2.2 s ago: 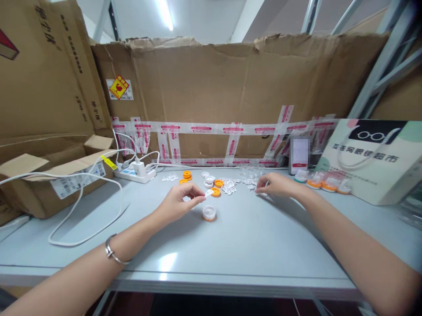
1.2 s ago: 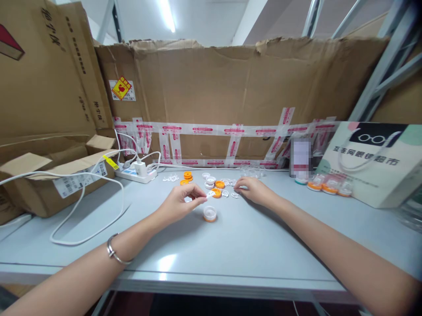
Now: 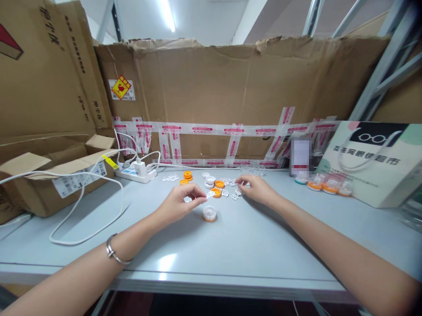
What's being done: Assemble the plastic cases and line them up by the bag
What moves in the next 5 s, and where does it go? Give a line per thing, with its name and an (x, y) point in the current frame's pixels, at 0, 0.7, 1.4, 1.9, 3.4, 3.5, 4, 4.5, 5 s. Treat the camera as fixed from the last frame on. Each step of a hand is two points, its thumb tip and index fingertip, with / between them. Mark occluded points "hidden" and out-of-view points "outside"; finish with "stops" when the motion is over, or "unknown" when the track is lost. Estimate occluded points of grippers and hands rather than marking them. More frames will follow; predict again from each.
white lens holder stem: (210, 194) (210, 195) (214, 196) (212, 194) (212, 197) (212, 197) (212, 200) (212, 200) (210, 207)
white perforated lens basket: hidden hidden (216, 195) (214, 194) (214, 196) (214, 196) (213, 200) (212, 199) (211, 205)
left hand: (205, 199)/(204, 200) (205, 199)/(205, 200) (209, 200)/(212, 201) (206, 199)/(211, 202) (209, 201)/(211, 199) (208, 201)/(210, 199) (210, 204)/(209, 205) (213, 226)/(209, 209) (213, 221)/(206, 212)
right hand: (239, 186)/(235, 186) (240, 198)/(236, 199) (216, 192)/(214, 187) (218, 191)/(213, 190) (214, 202)/(213, 195) (214, 202)/(211, 195) (213, 204)/(209, 200) (214, 201)/(208, 196) (212, 208)/(207, 207)

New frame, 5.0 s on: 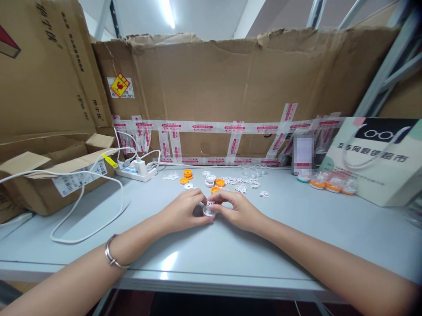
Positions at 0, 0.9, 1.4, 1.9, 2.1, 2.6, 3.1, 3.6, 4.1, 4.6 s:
white and orange case base: (209, 212) (209, 213) (209, 213) (209, 213) (209, 213) (210, 212) (209, 213) (207, 202) (207, 200) (208, 198)
white lens holder stem: (210, 206) (208, 208) (208, 208) (208, 207) (208, 208) (209, 205) (210, 206) (208, 196) (208, 195) hidden
white perforated lens basket: (210, 205) (208, 207) (208, 207) (208, 205) (208, 206) (209, 204) (210, 204) (208, 195) (209, 193) hidden
clear plastic case cover: hidden hidden hidden hidden hidden hidden (254, 174) (239, 164) (213, 182) (210, 191)
left hand: (213, 220)/(206, 211) (212, 219)/(206, 212) (212, 219)/(205, 212) (215, 221)/(206, 212) (214, 219)/(206, 213) (215, 217)/(208, 212) (215, 220)/(207, 214) (212, 209)/(211, 201) (213, 207)/(215, 203) (213, 205)/(213, 187)
right hand: (212, 207)/(207, 206) (211, 211)/(207, 209) (212, 208)/(205, 204) (211, 209)/(208, 207) (211, 209)/(207, 207) (250, 165)/(247, 166) (251, 176)/(249, 171) (240, 163)/(239, 160) (220, 184)/(219, 179) (216, 194)/(214, 189)

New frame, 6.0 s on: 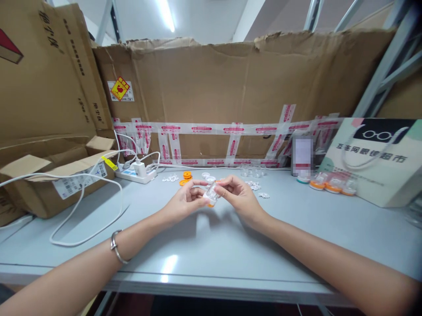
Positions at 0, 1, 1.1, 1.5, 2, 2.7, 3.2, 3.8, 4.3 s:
white and orange case base: (209, 199) (203, 208) (204, 207) (204, 194) (206, 200) (205, 196) (228, 182) hidden hidden
clear plastic case cover: (213, 191) (211, 204) (210, 204) (204, 184) (205, 189) (205, 189) (229, 174) hidden hidden
left hand: (210, 199)/(208, 186) (209, 205)/(206, 204) (210, 205)/(207, 204) (208, 196)/(213, 191) (208, 197)/(211, 195) (210, 199)/(210, 192) (211, 207)/(214, 186) (207, 213)/(212, 207) (206, 214)/(212, 210)
right hand: (216, 190)/(221, 190) (213, 203)/(207, 200) (212, 201)/(209, 202) (213, 192)/(214, 186) (210, 199)/(204, 201) (210, 202)/(203, 196) (223, 184)/(224, 178) (292, 182)/(295, 180) (309, 178)/(313, 176)

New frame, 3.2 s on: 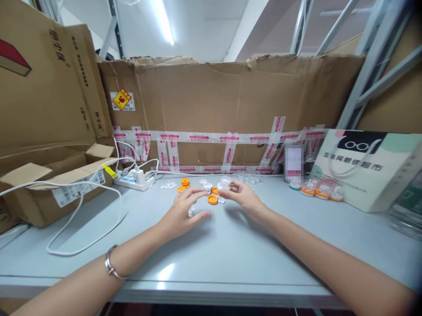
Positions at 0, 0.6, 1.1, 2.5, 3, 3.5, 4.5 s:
white and orange case base: (224, 190) hidden hidden (300, 193) stops
clear plastic case cover: (224, 183) hidden hidden (301, 187) stops
left hand: (208, 213)/(211, 193) (204, 219)/(209, 213) (203, 220)/(208, 216) (161, 190)/(164, 184) (162, 190)/(166, 192) (203, 209)/(209, 210) (174, 184)/(176, 186)
right hand: (219, 191)/(220, 185) (284, 188)/(286, 187) (299, 185)/(302, 183) (239, 185)/(239, 188) (237, 186)/(238, 190) (237, 186)/(237, 190) (234, 188)/(235, 193)

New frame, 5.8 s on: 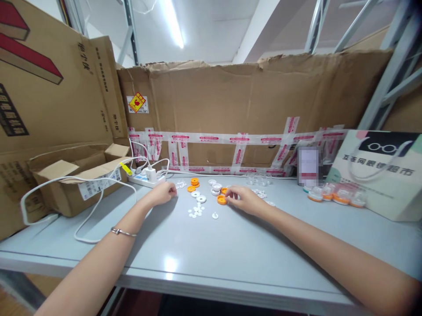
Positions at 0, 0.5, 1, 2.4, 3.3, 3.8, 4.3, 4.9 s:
orange round cap: (222, 200) (214, 213) (215, 206) hidden hidden hidden hidden (221, 203)
white round disc: (201, 199) (201, 199) (201, 199) (198, 194) (209, 217) stops
left hand: (174, 194)/(175, 197) (177, 193)/(178, 195) (178, 194)/(179, 196) (195, 196)/(197, 198) (210, 211)/(211, 216) (210, 212)/(210, 214) (210, 215)/(209, 214) (210, 212)/(211, 210)
right hand: (227, 199)/(226, 200) (219, 212)/(219, 215) (219, 210)/(215, 206) (219, 210)/(215, 216) (216, 214)/(213, 218) (213, 215)/(212, 219) (212, 216)/(210, 218) (217, 206)/(216, 208)

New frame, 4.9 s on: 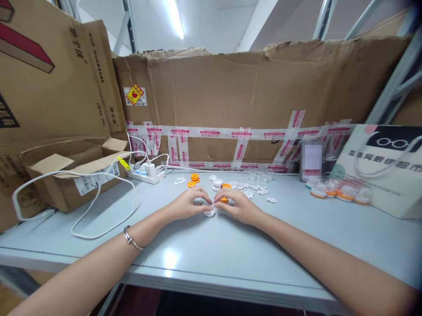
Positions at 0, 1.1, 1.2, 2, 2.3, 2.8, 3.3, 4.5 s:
tiny white gear: hidden hidden hidden (201, 200) (205, 209) hidden hidden hidden
tiny white gear: hidden hidden hidden hidden hidden hidden (194, 210) (207, 206)
left hand: (211, 208)/(212, 206) (195, 199)/(201, 201) (193, 198)/(199, 201) (199, 199)/(201, 201) (205, 209)/(206, 212) (201, 203)/(203, 207) (191, 211)/(194, 209) (207, 205)/(206, 206)
right hand: (217, 202)/(216, 204) (224, 196)/(220, 197) (223, 197)/(219, 199) (216, 207)/(211, 206) (213, 212)/(209, 211) (214, 212)/(210, 213) (214, 212)/(210, 213) (216, 205)/(212, 208)

